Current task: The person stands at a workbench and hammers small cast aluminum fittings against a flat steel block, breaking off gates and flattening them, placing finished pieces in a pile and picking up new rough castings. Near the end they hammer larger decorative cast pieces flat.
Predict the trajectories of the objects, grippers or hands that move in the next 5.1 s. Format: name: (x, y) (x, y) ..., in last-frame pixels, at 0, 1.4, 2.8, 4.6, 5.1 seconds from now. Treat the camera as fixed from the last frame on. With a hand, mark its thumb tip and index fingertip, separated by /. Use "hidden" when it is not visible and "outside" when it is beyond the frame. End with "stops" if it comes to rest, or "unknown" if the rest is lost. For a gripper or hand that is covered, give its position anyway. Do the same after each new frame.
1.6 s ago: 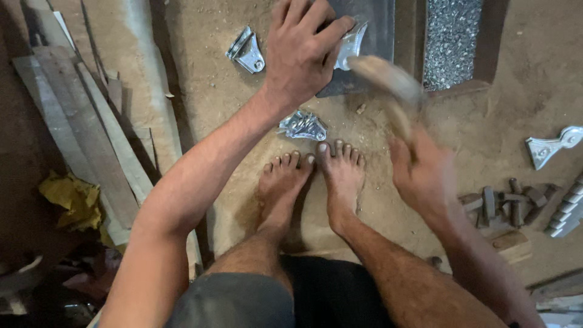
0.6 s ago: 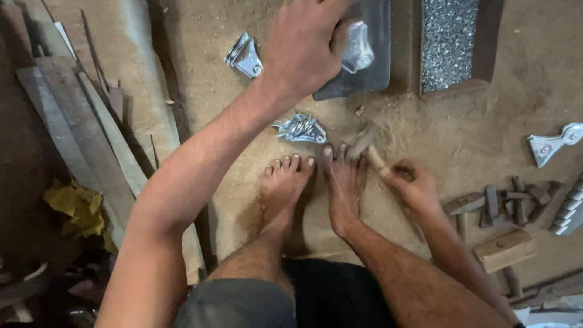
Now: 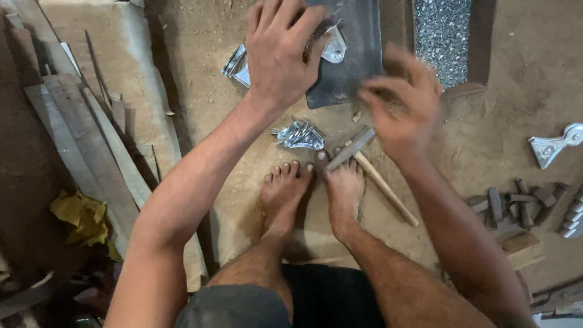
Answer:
wooden-handled hammer: (369, 168) (405, 120) (368, 175) (368, 172) (405, 123)
shiny triangular metal fitting: (333, 44) (347, 62) (310, 136) hidden hidden
shiny triangular metal fitting: hidden hidden (242, 68) hidden (347, 55)
left hand: (326, 36)/(322, 18) (336, 53)/(352, 32) (314, 143)/(307, 128) unknown
right hand: (364, 98)/(370, 85) (401, 151)/(411, 155) (424, 80)/(440, 48) (381, 200)/(389, 195) (407, 158)/(417, 158)

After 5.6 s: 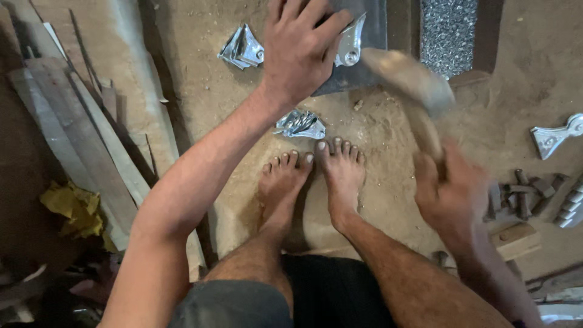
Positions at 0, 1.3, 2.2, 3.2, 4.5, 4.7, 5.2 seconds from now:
wooden-handled hammer: (419, 114) (389, 127) (367, 157) (367, 157) (399, 93) (444, 137) (395, 106)
shiny triangular metal fitting: (350, 41) (347, 35) (333, 25) (338, 24) (344, 47) (338, 30) (337, 28)
left hand: (334, 35)/(347, 17) (343, 28)/outside (330, 12)/outside (327, 20)/outside (329, 40)/(338, 23) (322, 26)/(331, 9) (324, 22)/(328, 7)
right hand: (415, 149)/(422, 142) (389, 152)/(399, 156) (343, 60)/(351, 49) (373, 103)/(378, 85) (406, 143)/(417, 145) (418, 156)/(432, 146) (394, 146)/(403, 142)

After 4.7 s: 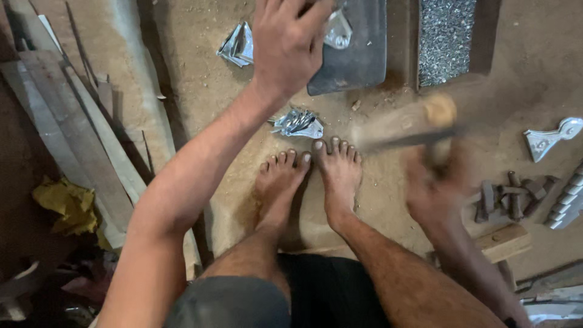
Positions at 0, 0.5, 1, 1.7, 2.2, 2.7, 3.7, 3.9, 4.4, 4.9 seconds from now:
wooden-handled hammer: (440, 138) (392, 107) (369, 162) (369, 162) (369, 162) (369, 162) (369, 162) (369, 162) (367, 158) (406, 152)
shiny triangular metal fitting: (337, 30) (336, 28) (311, 127) hidden hidden hidden hidden hidden hidden hidden
shiny triangular metal fitting: hidden hidden (247, 45) (248, 47) (256, 53) (275, 73) (312, 140) (300, 133) (310, 11) (343, 31)
left hand: (321, 25)/(331, 8) (324, 21)/(328, 6) (311, 133)/(305, 124) (250, 59)/(251, 23) (256, 71)/(243, 33) (268, 97)/(261, 62) (308, 164)/(319, 128) (302, 151)/(309, 116) (298, 47)/(330, 21) (340, 20)/(339, 1)
right hand: (414, 157)/(428, 147) (391, 147)/(400, 143) (388, 141)/(395, 131) (376, 41)/(382, 35) (360, 48)/(362, 44) (348, 71)/(354, 44) (321, 150)/(311, 136) (313, 141)/(302, 125) (366, 166)/(378, 152) (401, 183)/(410, 170)

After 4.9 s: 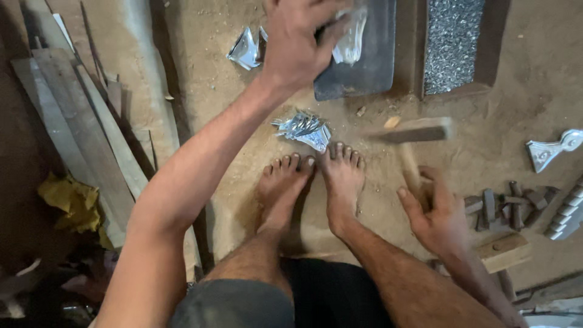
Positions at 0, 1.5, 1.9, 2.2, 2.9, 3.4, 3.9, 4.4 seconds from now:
wooden-handled hammer: (410, 159) (438, 156) (391, 131) (371, 176) (371, 176) (380, 165) (404, 116) (440, 150)
shiny triangular metal fitting: (350, 38) (350, 42) (351, 44) (346, 41) (348, 29) (350, 60) (351, 61) (351, 47)
left hand: (348, 28)/(347, 10) (344, 33)/(353, 14) (351, 35)/(358, 9) (330, 34)/(334, 23) (346, 21)/outside (347, 49)/(353, 34) (339, 55)/(356, 34) (341, 39)/(352, 23)
right hand: (404, 190)/(413, 177) (408, 172)/(422, 162) (386, 162)/(397, 163) (401, 164)/(397, 162) (358, 100)/(375, 80) (390, 196)/(400, 180) (404, 161)/(418, 163) (415, 172)/(428, 162)

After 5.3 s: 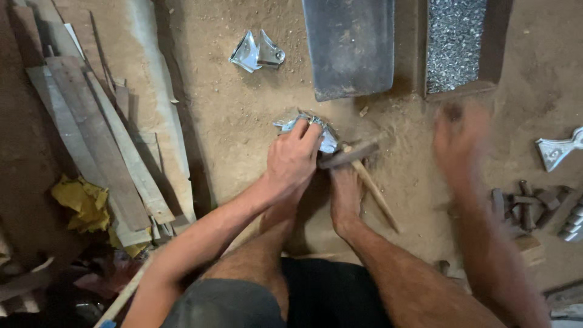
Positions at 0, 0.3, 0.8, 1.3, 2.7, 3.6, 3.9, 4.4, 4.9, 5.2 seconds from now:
wooden-handled hammer: (366, 179) (366, 179) (366, 179) (366, 179) (413, 135) (373, 170) (373, 170) (373, 170) (373, 170) (372, 165)
shiny triangular metal fitting: (269, 51) (269, 51) (314, 23) (348, 29) (352, 59) (342, 41) (346, 51) (346, 39) (348, 33) (355, 50)
left hand: (322, 144)/(319, 133) (274, 82)/(260, 42) (291, 27)/(288, 18) (342, 17)/outside (341, 52)/(352, 35) (315, 37)/(322, 24) (344, 36)/(340, 27) (340, 29)/(340, 14) (341, 21)/(338, 7) (351, 40)/(352, 25)
right hand: (434, 116)/(441, 107) (432, 65)/(433, 55) (484, 58)/(477, 54) (358, 84)/(363, 62) (411, 154)/(428, 151) (423, 162)/(417, 156) (402, 149)/(405, 151) (371, 84)/(377, 74) (387, 87)/(389, 67) (374, 185)/(386, 170)

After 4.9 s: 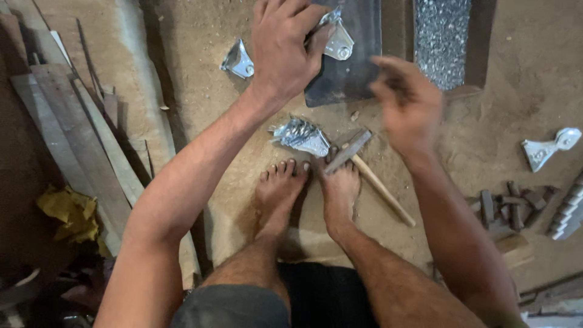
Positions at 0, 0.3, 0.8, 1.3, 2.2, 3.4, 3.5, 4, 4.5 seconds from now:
wooden-handled hammer: (365, 169) (364, 168) (421, 144) (395, 102) (375, 181) (374, 183) (374, 183) (409, 150) (424, 138)
shiny triangular metal fitting: (338, 39) (345, 56) (347, 59) (345, 57) (324, 141) hidden hidden hidden hidden
shiny triangular metal fitting: (238, 59) (238, 59) (238, 59) (238, 59) (238, 59) (298, 44) (331, 40) (338, 49) (341, 49)
left hand: (331, 28)/(328, 14) (340, 47)/(341, 31) (328, 49)/(346, 32) (331, 49)/(343, 33) (317, 132)/(315, 122) (281, 44)/(277, 29) (322, 30)/(328, 10) (335, 37)/(336, 24) (328, 45)/(338, 27)
right hand: (377, 92)/(379, 72) (367, 188)/(378, 173) (407, 164)/(414, 154) (397, 149)/(412, 157) (380, 197)/(388, 199) (375, 132)/(386, 120) (369, 172)/(387, 163) (407, 187)/(416, 176) (404, 143)/(407, 129)

